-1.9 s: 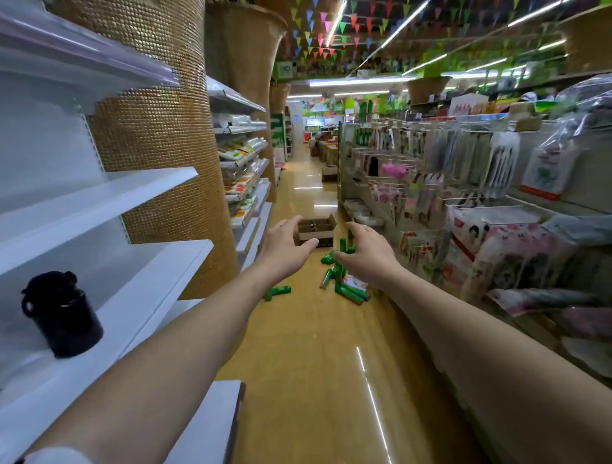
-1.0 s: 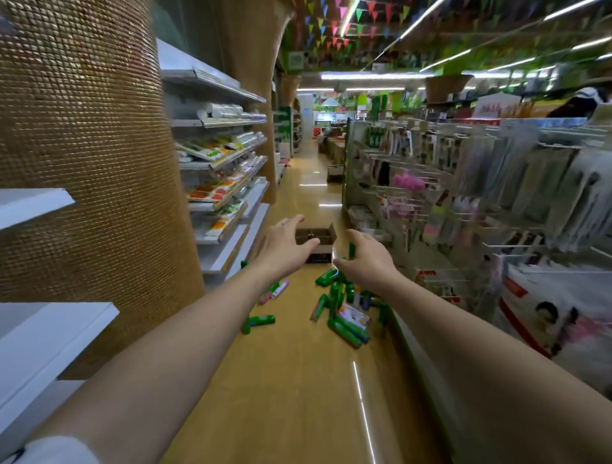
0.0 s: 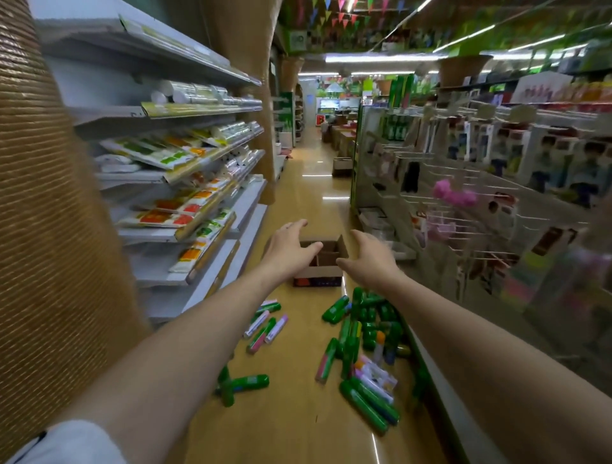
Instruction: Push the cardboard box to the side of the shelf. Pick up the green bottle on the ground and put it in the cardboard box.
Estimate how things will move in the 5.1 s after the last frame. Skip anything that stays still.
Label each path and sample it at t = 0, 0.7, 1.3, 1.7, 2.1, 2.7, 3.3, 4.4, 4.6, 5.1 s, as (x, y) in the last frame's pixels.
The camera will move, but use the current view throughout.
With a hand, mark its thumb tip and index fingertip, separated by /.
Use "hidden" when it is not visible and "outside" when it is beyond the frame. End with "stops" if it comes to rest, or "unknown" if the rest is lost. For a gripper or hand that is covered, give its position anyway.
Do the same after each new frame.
left hand: (321, 240)/(306, 217) (309, 201)/(300, 190) (292, 183)/(288, 175) (305, 177)/(301, 170) (320, 176)/(317, 172) (345, 178)/(346, 175) (363, 207)/(366, 208) (360, 248)/(362, 249) (359, 258)/(361, 258) (345, 274)/(347, 276)
right hand: (338, 257)/(352, 226) (319, 211)/(328, 195) (301, 191)/(309, 180) (311, 184)/(318, 175) (326, 182)/(334, 176) (346, 184)/(354, 181) (363, 213)/(374, 216) (358, 258)/(365, 266) (354, 269)/(359, 277) (341, 284)/(346, 291)

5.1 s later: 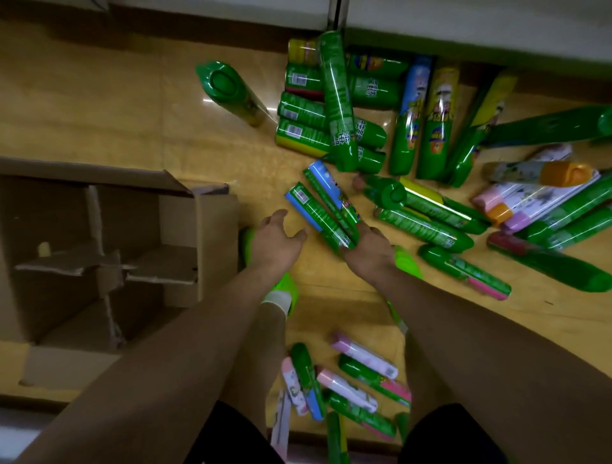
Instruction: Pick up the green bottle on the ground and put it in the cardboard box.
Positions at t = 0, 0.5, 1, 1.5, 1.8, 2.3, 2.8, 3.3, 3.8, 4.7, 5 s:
green spray can with blue label: (318, 216) (320, 223) (321, 224) (315, 225) (309, 238) (249, 262) (145, 317) (154, 273) (174, 246) (165, 242) (163, 241)
green spray can with blue label: (334, 198) (335, 201) (334, 199) (333, 205) (336, 215) (288, 222) (179, 253) (161, 230) (166, 211) stops
left hand: (307, 227)/(285, 208) (323, 212)/(306, 206) (331, 222)/(314, 221) (325, 219)/(319, 218) (316, 228)/(311, 227) (222, 258)/(227, 258) (77, 331)/(110, 326) (110, 271)/(135, 274) (141, 234)/(161, 245) (117, 205)/(108, 210) (191, 168)/(158, 154)
right hand: (341, 246)/(356, 226) (337, 230)/(350, 214) (335, 229)/(352, 210) (329, 230)/(344, 218) (329, 241)/(345, 231) (272, 278)/(296, 251) (132, 317)/(164, 272) (134, 261)/(138, 214) (160, 226)/(147, 211) (195, 213)/(188, 181) (274, 209)/(278, 174)

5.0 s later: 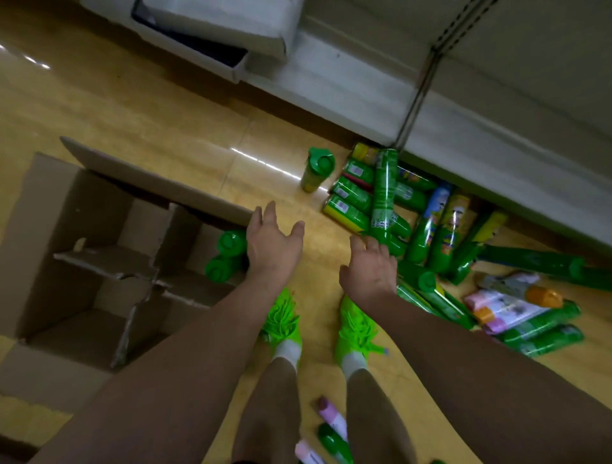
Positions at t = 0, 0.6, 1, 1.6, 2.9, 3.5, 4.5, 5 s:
green spray can with pink label: (415, 276) (415, 276) (402, 272) (362, 258) (356, 251) (345, 207) (161, 240) (197, 240)
green spray can with yellow label: (318, 168) (318, 168) (318, 168) (318, 168) (316, 211) (237, 221) (147, 314) (189, 291)
left hand: (301, 220)/(270, 201) (381, 268)/(355, 239) (368, 260)/(341, 234) (351, 213)/(322, 186) (328, 221)/(318, 196) (244, 234)/(209, 195) (167, 319)/(145, 305) (210, 298)/(194, 285)
right hand: (348, 268)/(354, 241) (407, 291)/(423, 268) (411, 290)/(411, 268) (372, 274)/(370, 249) (364, 262)/(356, 234) (338, 206)/(344, 173) (150, 248)/(145, 231) (194, 249)/(188, 237)

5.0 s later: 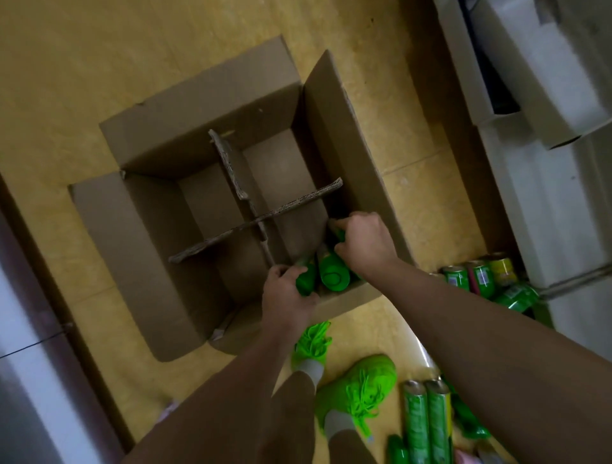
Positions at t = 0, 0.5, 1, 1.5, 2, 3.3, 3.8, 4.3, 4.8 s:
green spray can with yellow label: (306, 277) (312, 280) (303, 298) stops
green spray can with yellow label: (432, 306) (432, 306) (432, 306) (432, 306) (432, 306) (431, 308) (428, 315) (470, 354) (456, 351)
green spray can with blue label: (514, 299) (514, 299) (514, 299) (514, 299) (514, 299) (485, 323) (496, 342) outside outside
left hand: (314, 296)/(306, 269) (316, 300)/(310, 265) (355, 259)/(334, 219) (505, 333)/(495, 275) (527, 369)/(542, 324) (432, 310)/(457, 307) (426, 326)/(443, 310) (472, 398)/(482, 351) outside/(441, 360)
right hand: (338, 244)/(338, 226) (338, 242)/(335, 219) (401, 258)/(419, 234) (517, 365)/(549, 345) (523, 388)/(552, 387) (472, 316)/(496, 323) (488, 332)/(503, 337) outside outside

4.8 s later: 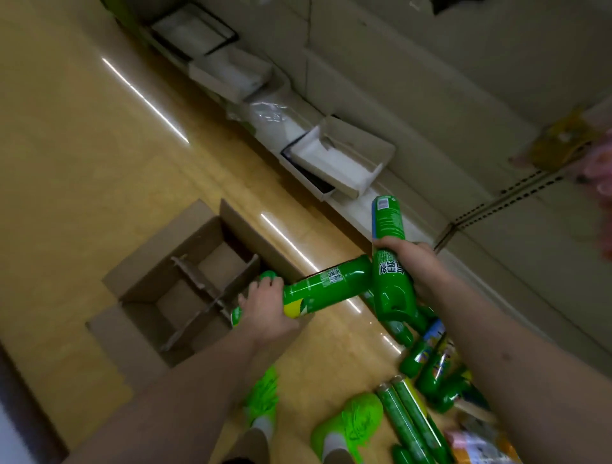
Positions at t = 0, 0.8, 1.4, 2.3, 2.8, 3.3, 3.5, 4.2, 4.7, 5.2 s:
green spray can with yellow label: (306, 294) (125, 265) (200, 298) (229, 307) (235, 310) (227, 307) (229, 311) (231, 312) (231, 312) hidden
green spray can with blue label: (391, 258) (264, 272) (256, 277) (263, 298) (261, 294) (261, 294) (261, 294) (261, 294) (261, 294) hidden
left hand: (300, 323)/(282, 288) (167, 289)/(135, 272) (230, 300)/(211, 299) (247, 302)/(231, 307) (250, 316)/(239, 318) (234, 323)/(206, 318) (232, 323)/(203, 318) (197, 321)/(164, 319) outside unknown
right hand: (372, 245)/(391, 251) (229, 271)/(251, 270) (251, 287)/(246, 276) (250, 306)/(255, 299) (238, 319)/(220, 313) (241, 316)/(220, 303) (243, 317)/(221, 307) (240, 312)/(205, 301) (44, 211)/outside unknown

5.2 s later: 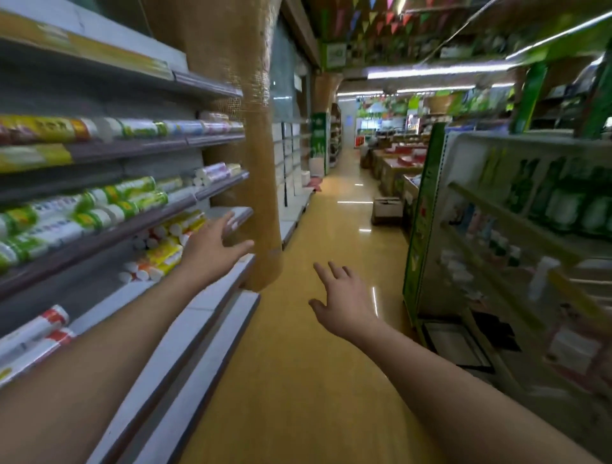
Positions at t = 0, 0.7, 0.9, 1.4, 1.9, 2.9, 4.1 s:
left hand: (254, 241)/(233, 213) (450, 283)/(449, 240) (575, 416)/(579, 350) outside outside outside outside
right hand: (311, 297)/(317, 257) (481, 366)/(528, 322) outside unknown

